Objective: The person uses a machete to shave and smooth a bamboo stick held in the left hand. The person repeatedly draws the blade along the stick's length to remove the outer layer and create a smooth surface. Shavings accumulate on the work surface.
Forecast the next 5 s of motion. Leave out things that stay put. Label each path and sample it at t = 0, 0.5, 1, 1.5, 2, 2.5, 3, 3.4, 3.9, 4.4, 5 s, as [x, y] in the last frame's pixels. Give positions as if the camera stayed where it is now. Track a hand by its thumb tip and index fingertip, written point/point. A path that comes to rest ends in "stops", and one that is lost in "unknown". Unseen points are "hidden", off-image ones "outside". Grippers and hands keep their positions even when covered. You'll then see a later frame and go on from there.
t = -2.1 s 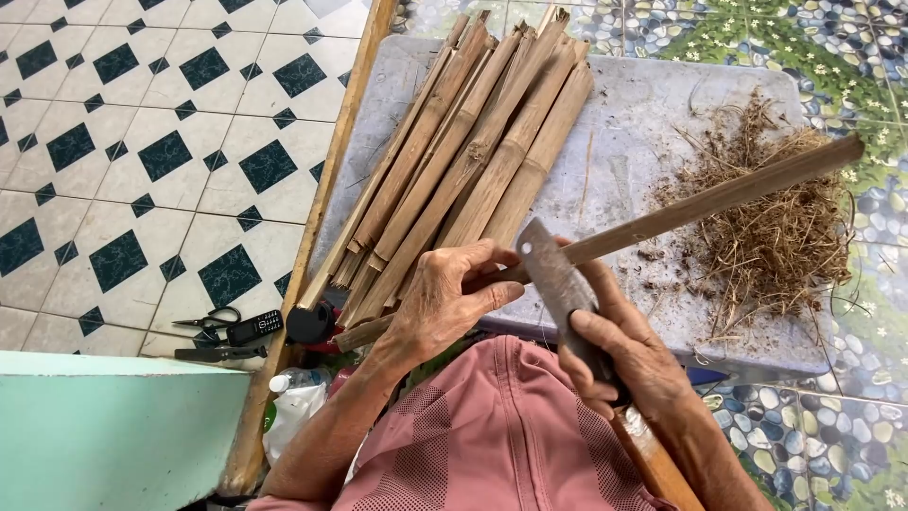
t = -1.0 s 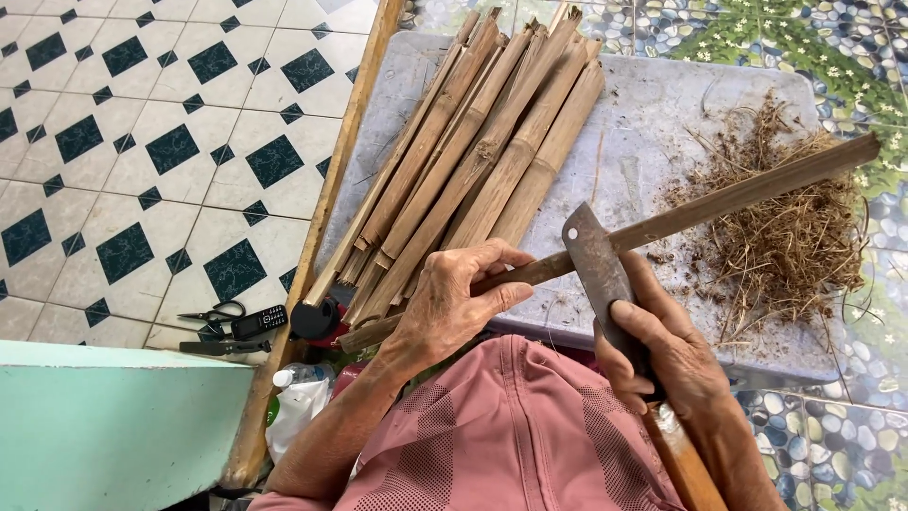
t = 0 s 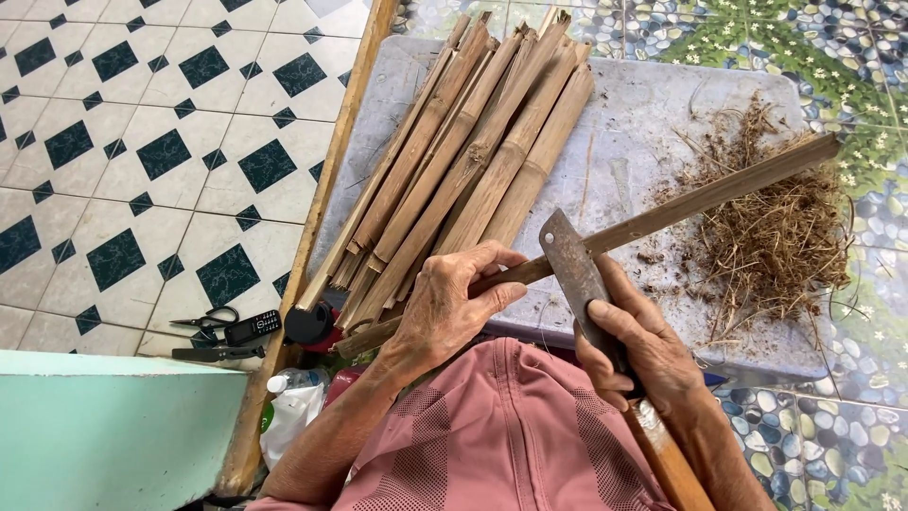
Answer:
flat bamboo strip: [587, 248] [584, 247] [578, 246] [576, 248] [569, 248] [554, 252] [543, 255] [519, 243] [510, 228] [510, 239] [559, 252]
machete with wooden handle: [621, 369] [612, 371] [644, 350] [617, 368] [650, 349] [676, 347] [728, 338] [801, 330] [740, 322] [681, 336] [619, 365]
left hand: [528, 285]/[523, 264] [523, 292]/[523, 263] [522, 289]/[517, 265] [517, 283]/[515, 265] [518, 282]/[516, 266] [508, 279]/[508, 265] [493, 291]/[498, 261] [466, 283]/[470, 250] [474, 264]/[472, 233] [484, 266]/[485, 226] [521, 279]/[524, 258]
right hand: [596, 312]/[594, 245] [587, 317]/[582, 254] [631, 294]/[630, 226] [595, 310]/[594, 247] [631, 284]/[626, 223] [662, 276]/[655, 219] [722, 269]/[721, 218] [834, 241]/[829, 185] [745, 242]/[781, 178] [676, 272]/[677, 215] [590, 299]/[583, 236]

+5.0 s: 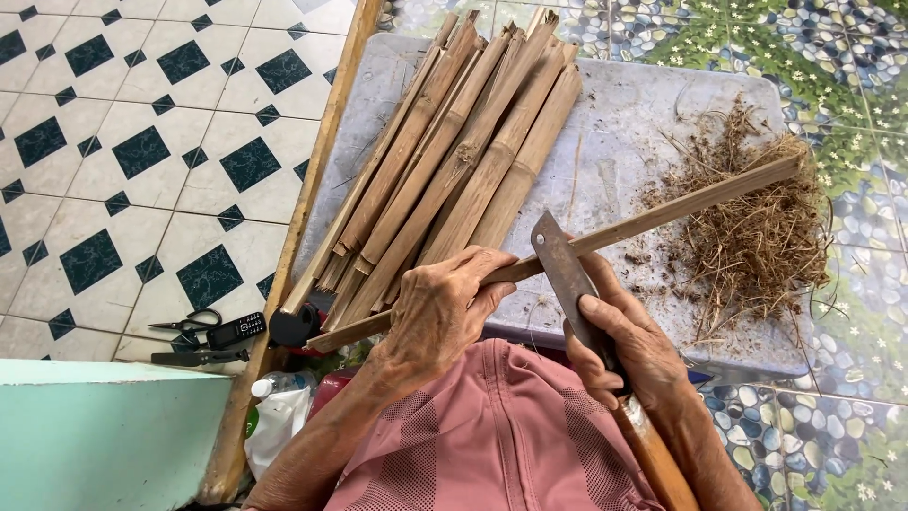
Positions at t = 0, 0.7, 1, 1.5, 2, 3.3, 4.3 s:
flat bamboo strip: [553, 255] [549, 256] [547, 258] [549, 261] [542, 263] [538, 263] [525, 236]
machete with wooden handle: [614, 369] [635, 356] [631, 358] [615, 369] [653, 344] [653, 349] [704, 332]
left hand: [516, 283]/[519, 262] [507, 284]/[510, 268] [506, 284]/[511, 268] [511, 285]/[514, 270] [507, 288]/[509, 274] [502, 285]/[504, 272] [477, 275]/[474, 252]
right hand: [584, 303]/[577, 240] [623, 288]/[626, 227] [611, 289]/[609, 231] [595, 300]/[593, 240] [642, 279]/[644, 221] [641, 288]/[646, 231] [711, 260]/[704, 220]

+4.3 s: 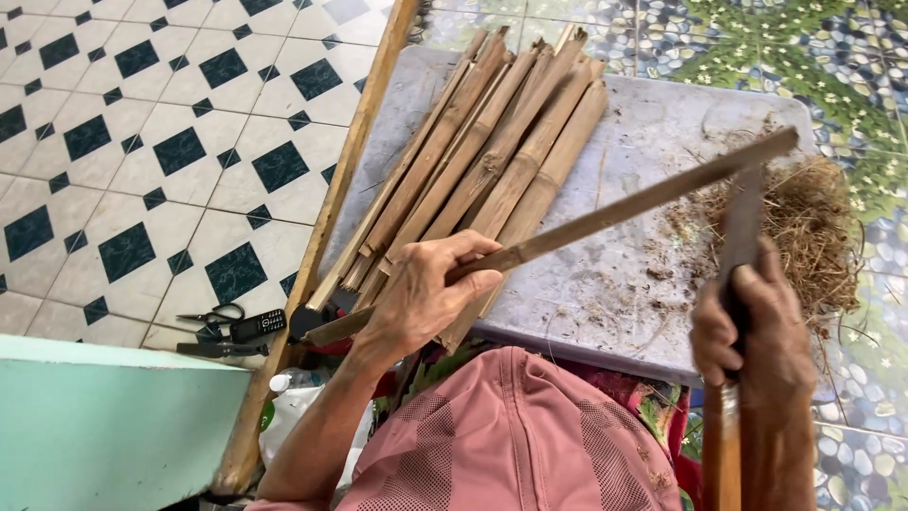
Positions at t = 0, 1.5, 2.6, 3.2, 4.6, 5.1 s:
flat bamboo strip: [550, 240] [601, 255] [602, 269] [610, 265] [594, 265] [571, 268]
machete with wooden handle: [728, 343] [608, 392] [606, 393] [618, 383] [633, 378] [668, 369]
left hand: [501, 276]/[499, 253] [536, 296]/[530, 284] [540, 297]/[556, 268] [545, 300]/[545, 283] [531, 299]/[539, 281] [520, 295]/[526, 284]
right hand: [737, 271]/[731, 232] [576, 334]/[569, 271] [569, 334]/[561, 271] [587, 330]/[584, 262] [606, 325]/[605, 267] [651, 310]/[656, 244]

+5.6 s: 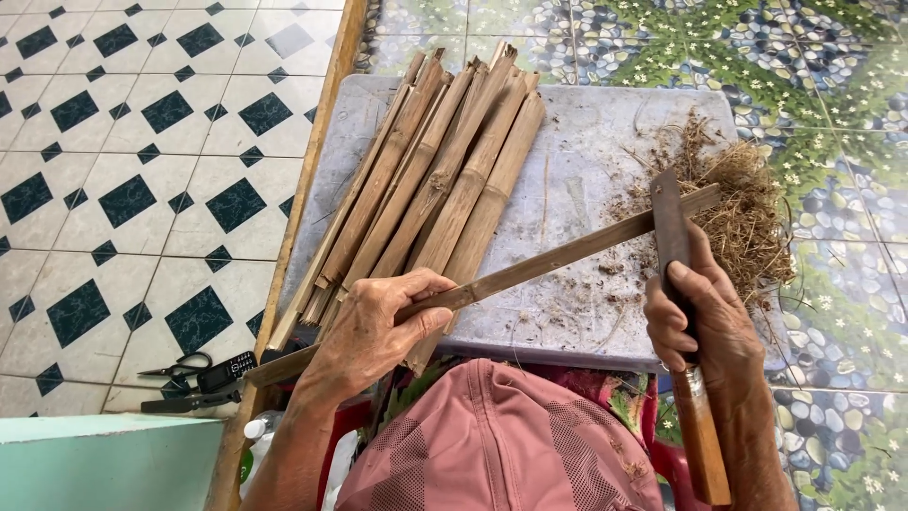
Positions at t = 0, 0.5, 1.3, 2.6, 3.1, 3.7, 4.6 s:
flat bamboo strip: [487, 285] [465, 270] [516, 268] [462, 274] [489, 276] [505, 282] [498, 275]
machete with wooden handle: [684, 338] [722, 327] [590, 384] [678, 352] [560, 403] [600, 384] [604, 377]
left hand: [452, 315]/[457, 299] [424, 309]/[430, 281] [469, 311]/[472, 287] [437, 301]/[437, 282] [469, 302]/[464, 280] [463, 310]/[463, 298] [463, 308]/[464, 284]
right hand: [672, 271]/[675, 227] [731, 252]/[744, 198] [559, 327]/[548, 267] [674, 277]/[671, 218] [517, 344]/[504, 278] [573, 319]/[558, 264] [577, 311]/[562, 263]

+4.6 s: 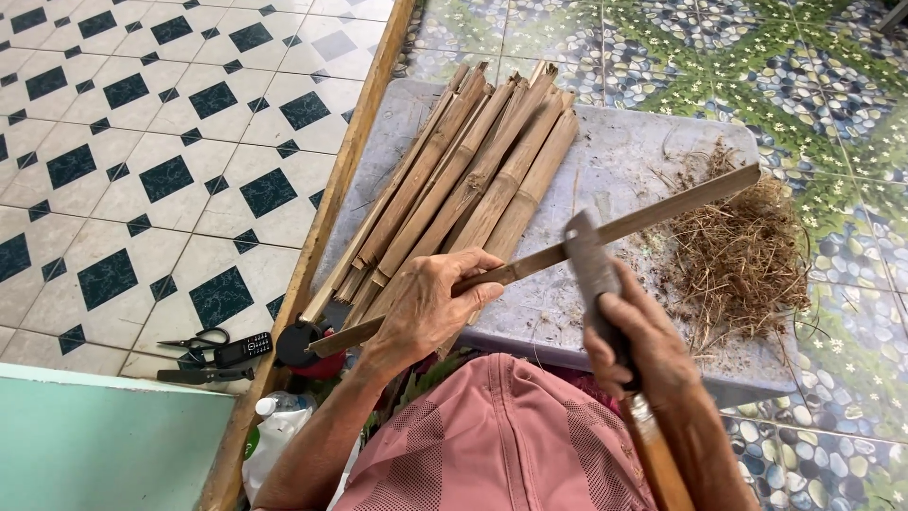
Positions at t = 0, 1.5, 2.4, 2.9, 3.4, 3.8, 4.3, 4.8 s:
flat bamboo strip: [535, 263] [566, 267] [500, 276] [489, 244] [505, 248] [507, 253] [538, 266] [549, 273]
machete with wooden handle: [627, 366] [606, 382] [710, 339] [731, 335] [709, 333] [681, 350] [609, 373] [588, 390]
left hand: [500, 290]/[502, 268] [516, 300]/[518, 283] [480, 299]/[480, 279] [462, 273]/[459, 256] [473, 276]/[473, 257] [481, 276]/[483, 258] [505, 287]/[506, 277] [511, 299]/[497, 291]
right hand: [608, 301]/[595, 259] [579, 325]/[570, 276] [713, 272]/[715, 232] [737, 260]/[764, 207] [715, 263]/[738, 209] [677, 278]/[697, 209] [591, 312]/[591, 249] [553, 330]/[544, 273]

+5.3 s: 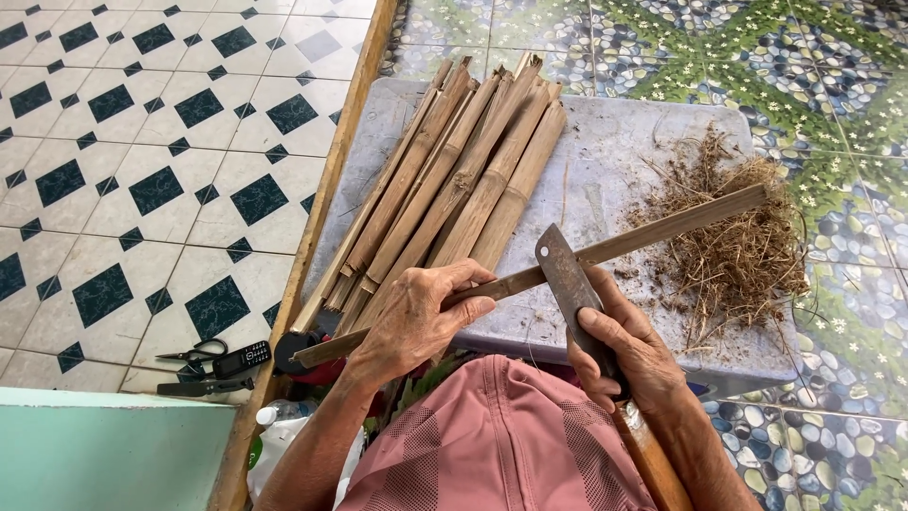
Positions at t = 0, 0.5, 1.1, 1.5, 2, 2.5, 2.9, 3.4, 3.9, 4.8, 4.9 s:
flat bamboo strip: [532, 277] [504, 276] [519, 256] [529, 263] [521, 272] [505, 277] [505, 260] [505, 262] [513, 271] [497, 273] [493, 272]
machete with wooden handle: [610, 375] [691, 337] [640, 360] [589, 384] [624, 367] [687, 334] [697, 331] [668, 335] [592, 373] [635, 347] [651, 340]
left hand: [494, 306]/[494, 289] [475, 301]/[475, 288] [480, 292]/[483, 272] [492, 293]/[503, 270] [484, 299]/[494, 278] [475, 303]/[490, 285] [476, 291]/[477, 272] [477, 290]/[475, 270] [486, 289]/[485, 283] [480, 292]/[472, 278] [476, 291]/[470, 276]
right hand: [583, 316]/[575, 270] [688, 268]/[695, 230] [621, 294]/[616, 245] [560, 325]/[551, 261] [603, 304]/[596, 246] [687, 268]/[688, 222] [710, 255]/[715, 203] [685, 263]/[697, 215] [571, 313]/[569, 257] [621, 288]/[617, 242] [648, 272]/[648, 225]

